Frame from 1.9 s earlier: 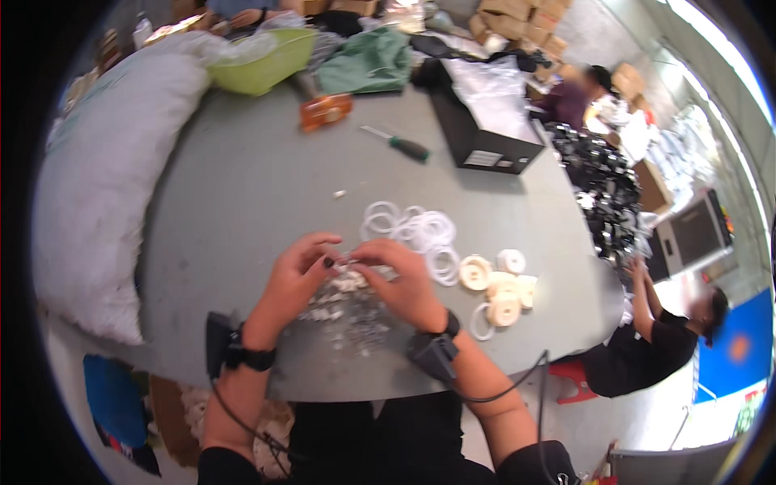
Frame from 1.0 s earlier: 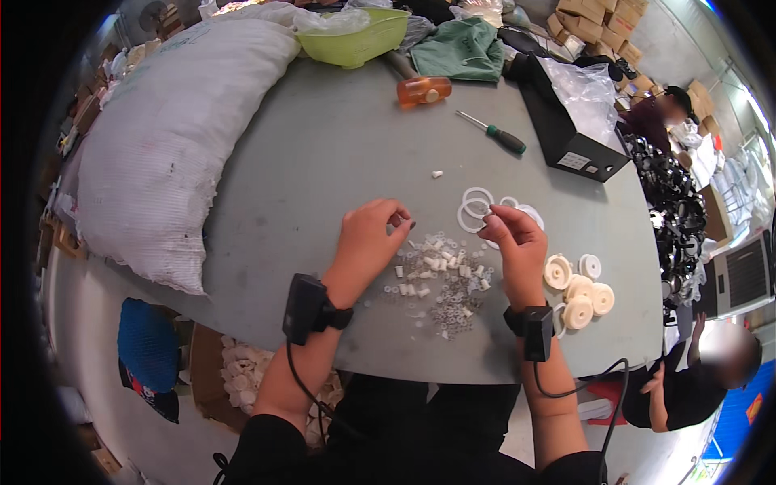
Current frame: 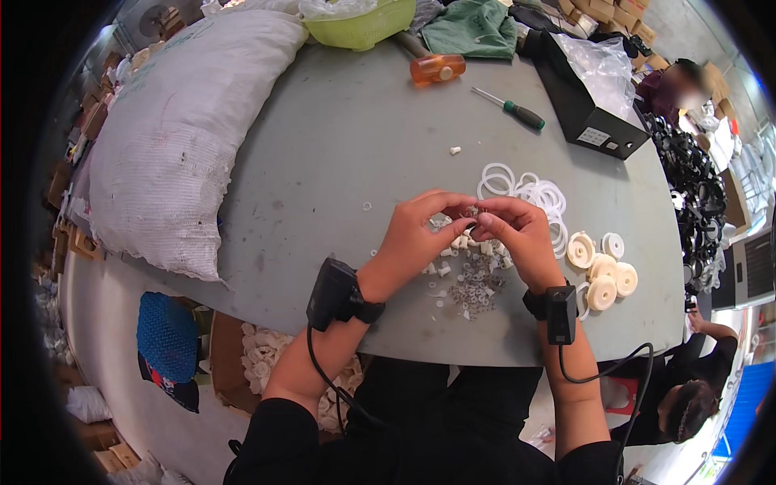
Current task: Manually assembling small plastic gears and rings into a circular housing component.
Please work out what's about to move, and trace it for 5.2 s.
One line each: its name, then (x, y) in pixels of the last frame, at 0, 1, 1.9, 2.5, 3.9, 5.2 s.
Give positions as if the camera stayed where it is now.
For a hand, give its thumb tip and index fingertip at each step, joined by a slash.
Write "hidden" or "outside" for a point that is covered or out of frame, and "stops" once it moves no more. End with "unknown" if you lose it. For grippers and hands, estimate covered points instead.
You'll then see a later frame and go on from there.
left hand: (467, 223)/(472, 204) (464, 224)/(467, 208) (466, 218)/(465, 205) (454, 211)/(454, 195) (463, 216)/(465, 211) (461, 221)/(468, 210)
right hand: (485, 220)/(477, 205) (483, 223)/(480, 207) (500, 215)/(500, 201) (501, 219)/(502, 206) (502, 217)/(495, 199) (501, 210)/(497, 199)

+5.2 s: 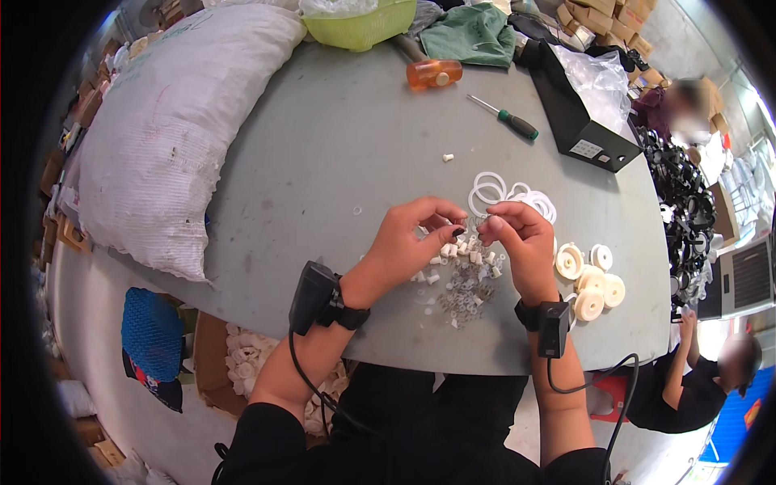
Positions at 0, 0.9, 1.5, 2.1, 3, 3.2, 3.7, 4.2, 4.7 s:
left hand: (453, 230)/(461, 219) (456, 226)/(461, 218) (457, 222)/(461, 220) (458, 220)/(463, 217) (455, 216)/(461, 224) stops
right hand: (493, 220)/(489, 209) (493, 224)/(492, 211) (493, 235)/(495, 225) (494, 227)/(493, 214) (490, 236)/(491, 222) (488, 237)/(490, 221) (483, 244)/(481, 233) (478, 244)/(477, 229) (487, 231)/(488, 216)

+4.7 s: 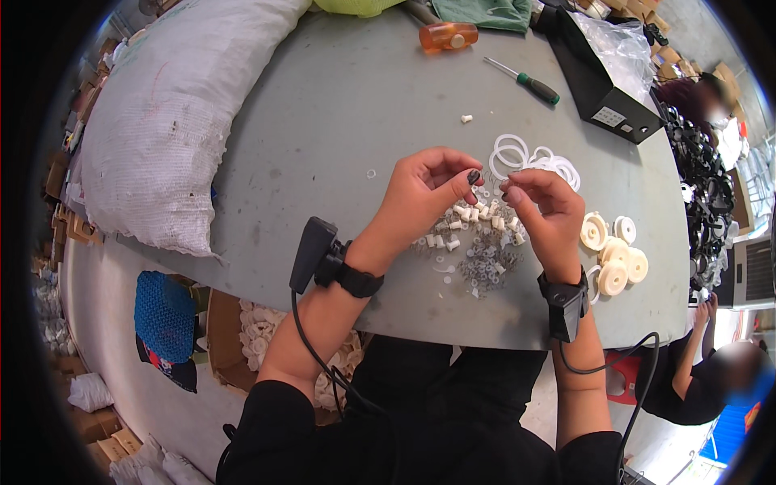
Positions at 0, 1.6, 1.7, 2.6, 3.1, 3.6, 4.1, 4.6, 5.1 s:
small white plastic plug: (467, 118) (494, 129) (501, 136) (503, 180) (498, 183) hidden hidden hidden (520, 201)
small metal spring: (502, 183) (522, 155) (523, 158) (504, 183) hidden hidden hidden hidden hidden
left hand: (474, 177)/(479, 170) (478, 132)/(477, 122) (486, 139)/(484, 129) (490, 193)/(493, 176) (486, 196)/(476, 186) (475, 192)/(485, 173) (228, 249)/(230, 226) (290, 338)/(292, 333) (198, 295)/(196, 290)
right hand: (511, 194)/(512, 179) (527, 164)/(528, 155) (528, 165)/(529, 156) (512, 191)/(509, 181) (504, 193)/(498, 175) (491, 186)/(488, 173) (533, 171)/(528, 162) (553, 162)/(550, 146) (530, 204)/(528, 196)

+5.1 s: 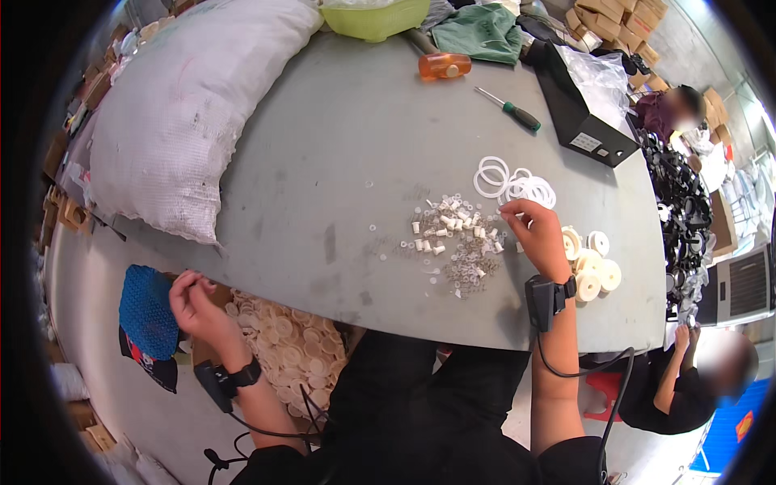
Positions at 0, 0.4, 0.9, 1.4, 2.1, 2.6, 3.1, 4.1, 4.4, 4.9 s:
cream round plastic housing: (588, 286) (592, 282) (598, 276) (483, 254) (413, 157) (421, 162) (429, 157) (474, 198) stops
small white plastic plug: (500, 212) (504, 215) (504, 215) (504, 215) (493, 212) (503, 208) (508, 202) (477, 201) stops
left hand: (195, 283)/(194, 277) (299, 244)/(302, 236) (457, 267)/(476, 249) (494, 256)/(494, 226) (414, 147)/(419, 140) (409, 140)/(447, 156) (404, 138)/(440, 149) (483, 219)/(487, 185) stops
right hand: (509, 218)/(507, 211) (575, 238)/(586, 223) (586, 287)/(608, 266) (528, 285)/(549, 250) (503, 223)/(502, 213) (511, 213)/(508, 205) (513, 207)/(510, 194) (487, 217)/(483, 206) stops

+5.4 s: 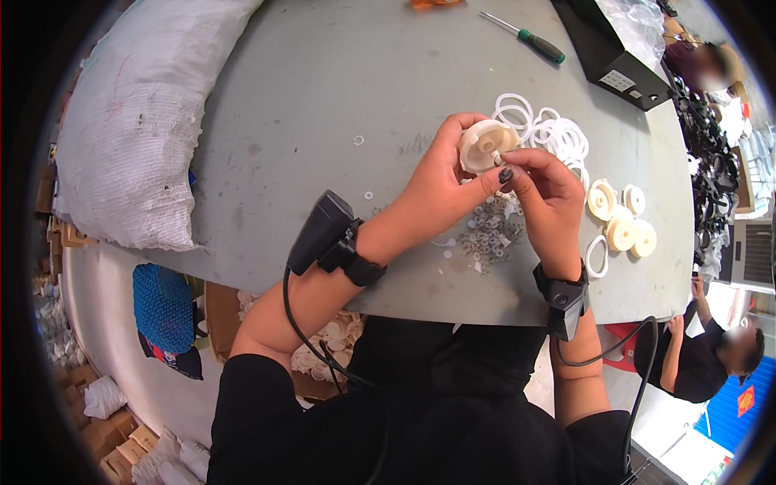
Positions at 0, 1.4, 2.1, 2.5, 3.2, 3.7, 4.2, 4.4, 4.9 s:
cream round plastic housing: (487, 147) (496, 160) (447, 99) (440, 104) (450, 166) (459, 166) (442, 184) (453, 192) (446, 209)
small translucent washer: hidden hidden hidden (470, 187) (471, 155) (470, 158) (456, 172) (457, 179) (460, 200)
left hand: (509, 173)/(496, 125) (492, 165)/(499, 141) (453, 100)/(459, 83) (440, 103)/(456, 79) (435, 159)/(467, 119) (433, 162)/(464, 123) (432, 183)/(447, 152) (452, 189)/(467, 157) (450, 205)/(456, 178)
right hand: (511, 172)/(507, 157) (505, 166)/(513, 152) (501, 183)/(500, 167) (482, 191)/(481, 187) (480, 168)/(477, 154) (481, 171)/(479, 154) (467, 179)/(457, 178) (478, 185)/(469, 181) (473, 213)/(471, 200)

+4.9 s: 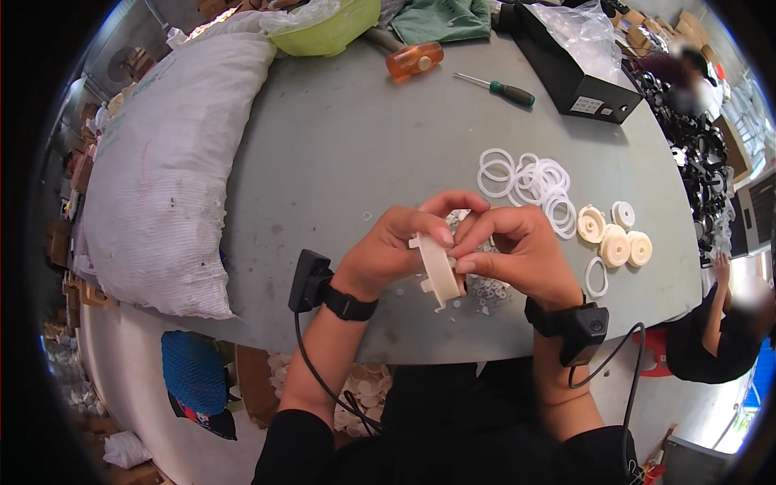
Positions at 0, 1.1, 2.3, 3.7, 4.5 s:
cream round plastic housing: (436, 268) (424, 203) (362, 182) stops
left hand: (442, 263)/(442, 243) (415, 207)/(432, 173) (301, 251)/(323, 277) outside (489, 205)/(492, 198)
right hand: (463, 267)/(460, 257) (475, 222)/(472, 212) (552, 185)/(549, 189) (535, 252)/(536, 236) (553, 199)/(548, 196)

